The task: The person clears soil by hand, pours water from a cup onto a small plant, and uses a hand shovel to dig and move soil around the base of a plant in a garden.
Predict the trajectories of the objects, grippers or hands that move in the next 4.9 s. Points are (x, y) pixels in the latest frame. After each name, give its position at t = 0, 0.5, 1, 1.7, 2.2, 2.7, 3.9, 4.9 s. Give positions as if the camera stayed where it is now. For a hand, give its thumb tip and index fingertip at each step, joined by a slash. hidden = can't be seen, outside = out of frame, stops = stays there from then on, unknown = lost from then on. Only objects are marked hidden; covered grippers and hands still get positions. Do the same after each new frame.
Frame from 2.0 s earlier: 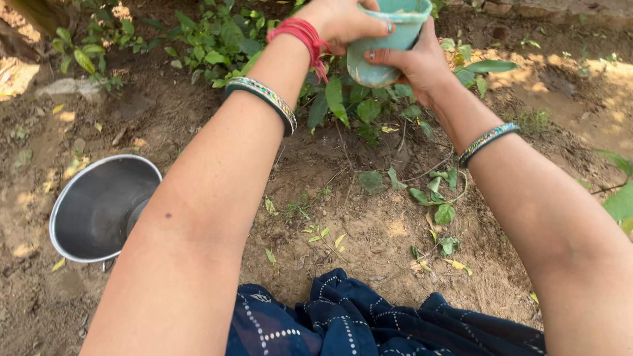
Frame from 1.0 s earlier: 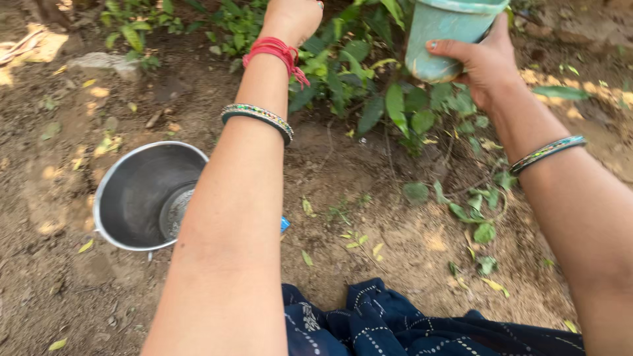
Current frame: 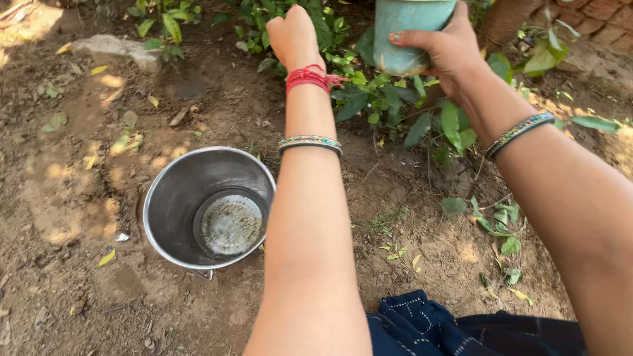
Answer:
teal plastic cup: (408, 33) (376, 26) (313, 15) (311, 31) (304, 33) (304, 32) (304, 5) (276, 31)
left hand: (295, 12)/(284, 17) (261, 10)/(265, 22) (241, 15)/(244, 27) (244, 28)/(250, 36) (246, 30)/(250, 38) (246, 35)/(249, 42) (267, 8)/(264, 17) (238, 8)/(229, 23)
right hand: (397, 41)/(431, 3) (367, 22)/outside (303, 31)/outside (302, 51)/(329, 9) (298, 53)/(324, 10) (296, 52)/(321, 10) outside (280, 60)/outside

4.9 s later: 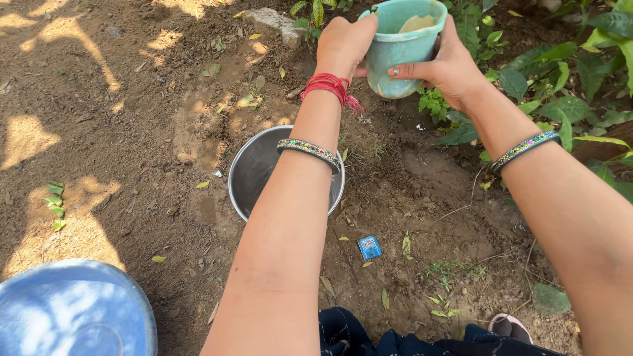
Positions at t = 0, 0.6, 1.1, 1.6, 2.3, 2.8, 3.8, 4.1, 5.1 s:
teal plastic cup: (401, 47) (440, 98) (501, 124) (412, 220) (389, 222) (391, 230) stops
left hand: (371, 21)/(359, 33) (424, 66)/(410, 76) unknown
right hand: (395, 76)/(419, 15) (473, 93)/(476, 95) (541, 120)/(546, 119) (426, 217)/(430, 217) (405, 228)/(411, 234) (561, 226)/(551, 202) outside outside outside

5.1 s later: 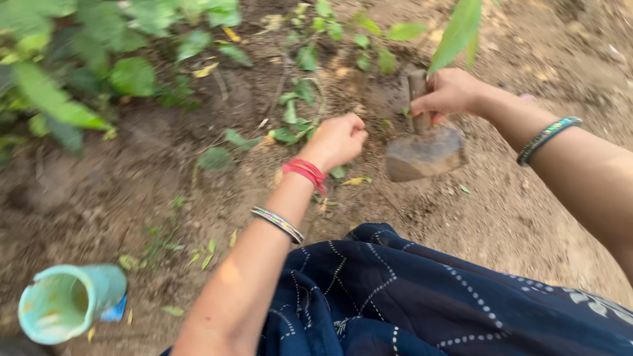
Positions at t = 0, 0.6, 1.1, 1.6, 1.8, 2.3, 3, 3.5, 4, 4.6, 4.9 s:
hand shovel with wooden handle: (423, 146) (207, 171) (207, 193) (79, 149) (112, 158) (164, 196) (95, 124) (155, 88) (173, 95) (175, 100) (167, 103)
left hand: (364, 135)/(360, 129) (122, 194)/(123, 188) (99, 206)/(107, 202) (30, 205)/(41, 195) (66, 200)/(73, 195) (73, 208)/(78, 204) (59, 186)/(69, 178) (111, 162)/(119, 155) (137, 145)/(143, 136) (136, 145)/(137, 137) (135, 145)/(138, 138)
right hand: (412, 112)/(421, 109) (217, 146)/(216, 134) (207, 186)/(211, 167) (132, 147)/(142, 136) (154, 160)/(163, 142) (196, 188)/(201, 175) (149, 131)/(165, 124) (192, 101)/(204, 99) (188, 109)/(207, 106) (185, 118)/(201, 119) (177, 122)/(194, 121)

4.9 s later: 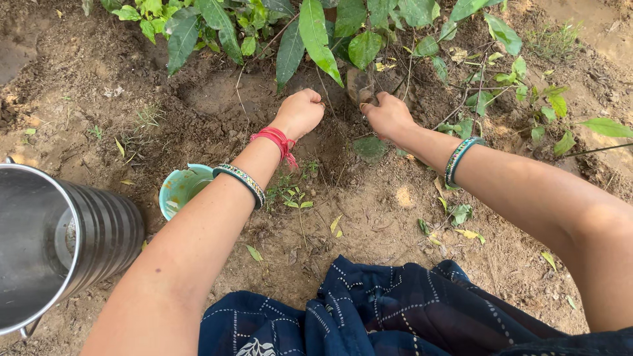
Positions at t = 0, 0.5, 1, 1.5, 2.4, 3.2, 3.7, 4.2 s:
hand shovel with wooden handle: (367, 87) (370, 84) (365, 83) (375, 92) (380, 103) (381, 106) (382, 100) (389, 99)
right hand: (365, 106)/(373, 111) (375, 97)/(384, 101) (367, 99)/(377, 103) (378, 113)/(388, 117) (393, 129)/(404, 124) (394, 128)/(405, 125) (398, 123)/(408, 114) (413, 120)/(419, 110)

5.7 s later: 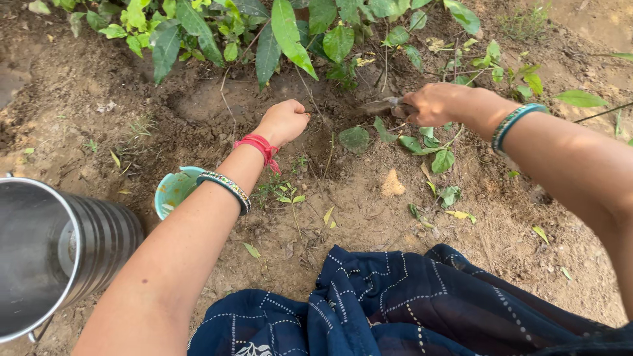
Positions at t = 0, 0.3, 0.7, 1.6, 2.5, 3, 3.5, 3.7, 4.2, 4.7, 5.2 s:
hand shovel with wooden handle: (380, 106) (381, 101) (396, 89) (399, 76) (425, 45) (411, 63) (396, 74) (399, 77) (401, 73) (401, 76) (409, 71)
left hand: (307, 117)/(303, 114) (307, 119)/(303, 117) (308, 128)/(305, 125) (306, 125)/(303, 123) (305, 126)/(300, 126) (310, 128)/(303, 126) stops
right hand: (413, 115)/(416, 117) (415, 102)/(421, 105) (435, 90)/(432, 91) (438, 81)/(426, 68) (444, 50)/(459, 50) (424, 62)/(426, 75) (407, 72)/(410, 83) (411, 69)/(414, 83) (412, 64)/(420, 78) (418, 66)/(423, 78) (417, 56)/(427, 74)

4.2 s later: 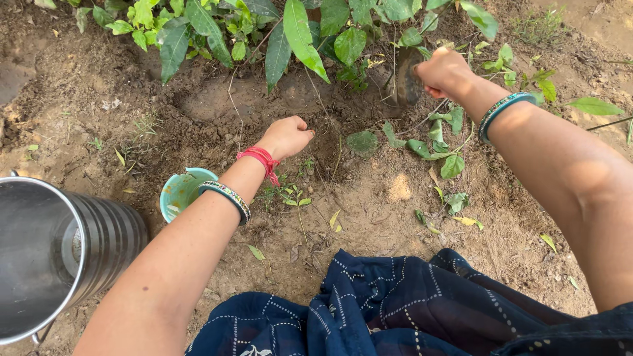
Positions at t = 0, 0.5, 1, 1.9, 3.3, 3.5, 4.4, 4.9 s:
hand shovel with wooden handle: (407, 77) (407, 79) (414, 75) (408, 71) (411, 59) (406, 61) (424, 101) (310, 42)
left hand: (311, 134)/(303, 130) (312, 135)/(304, 130) (311, 136)/(302, 131) (310, 134)/(302, 130) (303, 137)/(295, 132) (305, 135)/(297, 131) (281, 135)/(271, 135) (200, 145)/(190, 144)
right hand: (418, 68)/(426, 82) (424, 70)/(429, 83) (423, 59)/(433, 78) (418, 56)/(428, 74) (425, 48)/(430, 54) (418, 53)/(423, 57) (449, 68)/(452, 87) (384, 64)/(386, 66)

